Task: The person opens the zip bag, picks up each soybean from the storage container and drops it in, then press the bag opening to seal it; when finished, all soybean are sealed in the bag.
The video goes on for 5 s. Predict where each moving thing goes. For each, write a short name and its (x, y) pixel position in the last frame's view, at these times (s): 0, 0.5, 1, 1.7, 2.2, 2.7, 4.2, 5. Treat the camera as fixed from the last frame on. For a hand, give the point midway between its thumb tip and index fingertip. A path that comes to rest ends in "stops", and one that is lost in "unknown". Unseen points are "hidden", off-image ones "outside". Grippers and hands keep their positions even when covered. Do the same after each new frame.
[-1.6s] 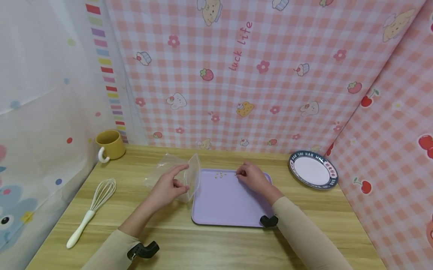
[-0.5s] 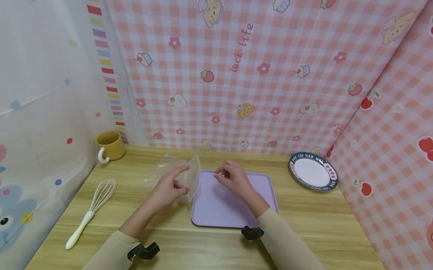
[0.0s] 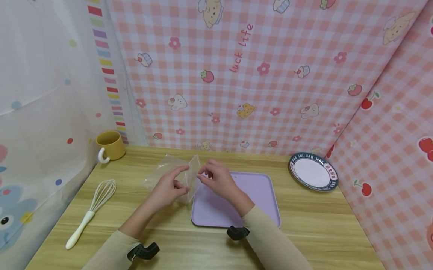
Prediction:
right hand: (198, 174) (193, 173) (196, 172) (216, 170) (233, 171) (234, 174) (233, 176) (231, 175)

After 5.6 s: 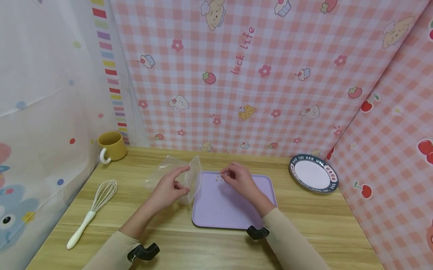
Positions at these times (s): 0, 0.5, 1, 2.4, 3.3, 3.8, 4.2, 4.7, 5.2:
soybean: (221, 175) (204, 173) (195, 175) hidden hidden hidden hidden hidden hidden
right hand: (220, 173) (204, 171) (196, 174) (219, 170) (225, 176) (224, 176) (224, 176) (225, 177) (222, 171)

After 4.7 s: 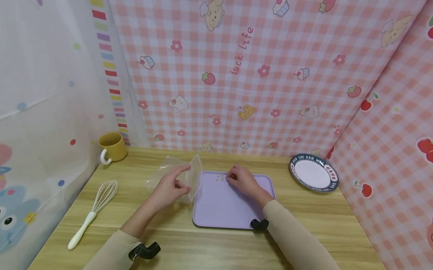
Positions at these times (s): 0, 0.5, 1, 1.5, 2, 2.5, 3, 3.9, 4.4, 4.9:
soybean: (227, 178) (224, 172) (219, 172) (202, 174) (196, 173) hidden hidden hidden hidden hidden
right hand: (225, 177) (223, 171) (218, 171) (203, 172) (197, 172) (199, 172) (217, 168) (221, 178) stops

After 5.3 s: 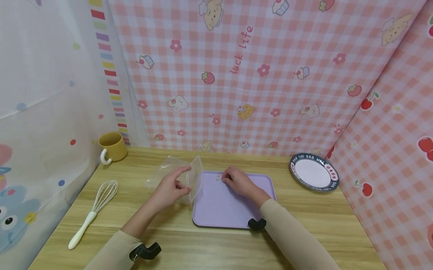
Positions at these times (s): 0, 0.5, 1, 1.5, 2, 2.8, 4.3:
soybean: (222, 178) (218, 177) (203, 177) (198, 177) hidden hidden hidden
right hand: (221, 177) (216, 175) (203, 176) (199, 175) (199, 174) (223, 174) (222, 178)

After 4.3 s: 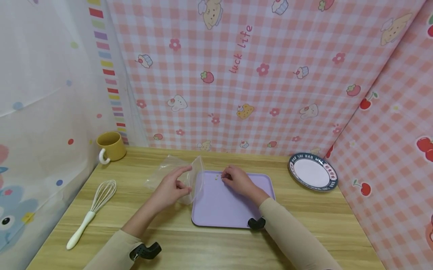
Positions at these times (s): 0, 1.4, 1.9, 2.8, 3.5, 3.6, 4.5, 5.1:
soybean: (222, 177) (200, 178) (196, 175) hidden hidden hidden hidden hidden
right hand: (221, 177) (201, 177) (198, 174) (201, 172) (222, 170) (223, 171) (220, 175) (220, 175)

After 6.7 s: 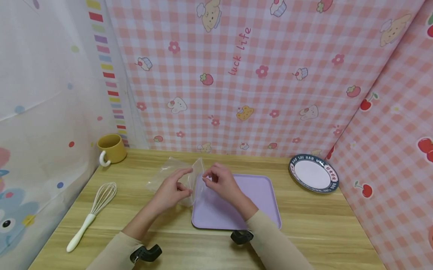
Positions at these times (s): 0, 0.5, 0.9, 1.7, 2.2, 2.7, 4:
right hand: (204, 177) (198, 177) (199, 176) (216, 175) stops

